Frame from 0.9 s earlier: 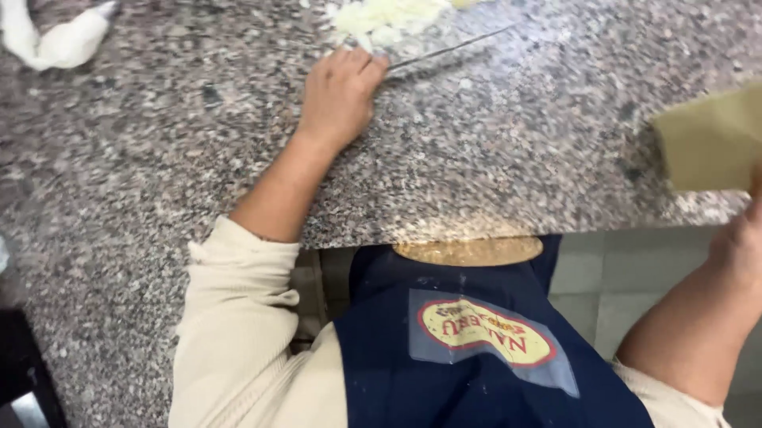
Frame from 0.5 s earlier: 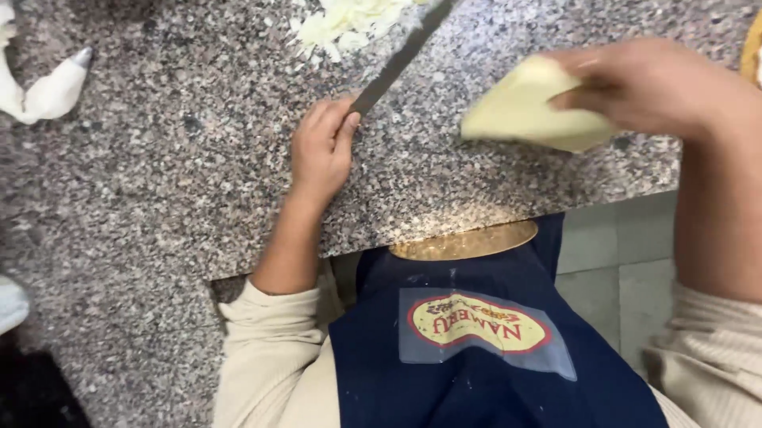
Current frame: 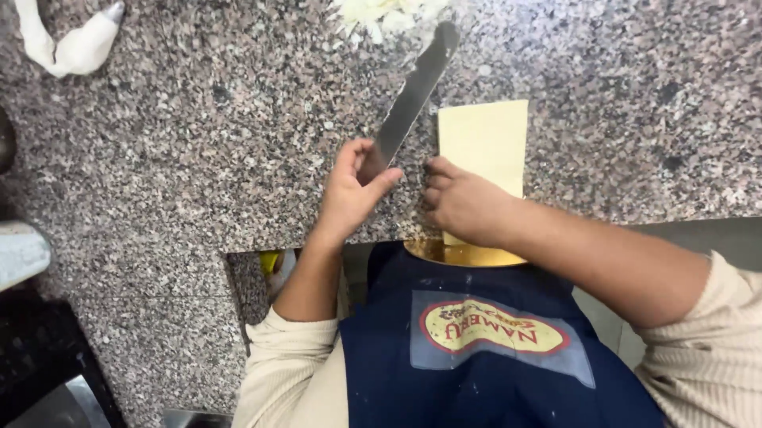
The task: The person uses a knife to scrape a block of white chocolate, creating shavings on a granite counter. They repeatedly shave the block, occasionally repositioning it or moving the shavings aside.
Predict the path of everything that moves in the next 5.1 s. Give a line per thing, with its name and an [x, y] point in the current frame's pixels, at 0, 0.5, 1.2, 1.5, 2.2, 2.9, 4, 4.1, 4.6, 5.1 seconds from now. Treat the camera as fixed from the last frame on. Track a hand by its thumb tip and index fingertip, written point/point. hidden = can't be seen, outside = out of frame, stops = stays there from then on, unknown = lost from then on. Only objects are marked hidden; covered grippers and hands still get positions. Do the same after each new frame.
long steel knife: [405, 109] [478, 88] [458, 117] [455, 125] [457, 114] [459, 148] [442, 146] [444, 178] [456, 142] [472, 111]
left hand: [392, 166]/[376, 141] [409, 107]/[411, 97] [412, 126]/[381, 131] [410, 141]/[380, 151] [420, 132]/[393, 144] [428, 159]/[399, 170] [407, 154]/[380, 168] [411, 181]/[382, 192] [415, 152]/[387, 167] [440, 116]/[408, 129]
right hand: [448, 221]/[445, 220] [552, 93]/[554, 73] [507, 118]/[530, 115] [502, 131]/[522, 129] [508, 129]/[525, 135] [501, 159]/[526, 171] [486, 159]/[505, 167] [487, 186]/[507, 193] [489, 155]/[514, 168] [516, 128]/[542, 148]

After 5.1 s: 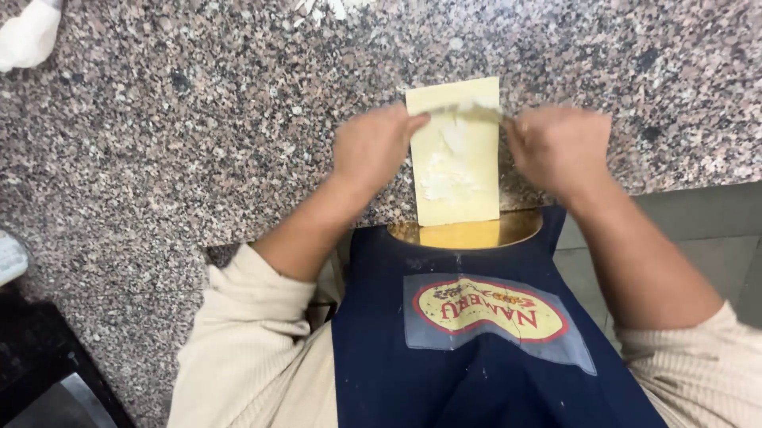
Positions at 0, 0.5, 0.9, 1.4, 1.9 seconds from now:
long steel knife: [458, 111] [454, 93] [451, 144] [437, 178] [413, 92]
left hand: [426, 117]/[394, 131] [431, 104]/[398, 112] [423, 145]/[394, 150] [406, 178]/[379, 184] [374, 101]/[335, 106]
right hand: [504, 126]/[531, 145] [507, 117]/[535, 139] [495, 156]/[529, 173] [478, 185]/[505, 196] [471, 96]/[501, 93]

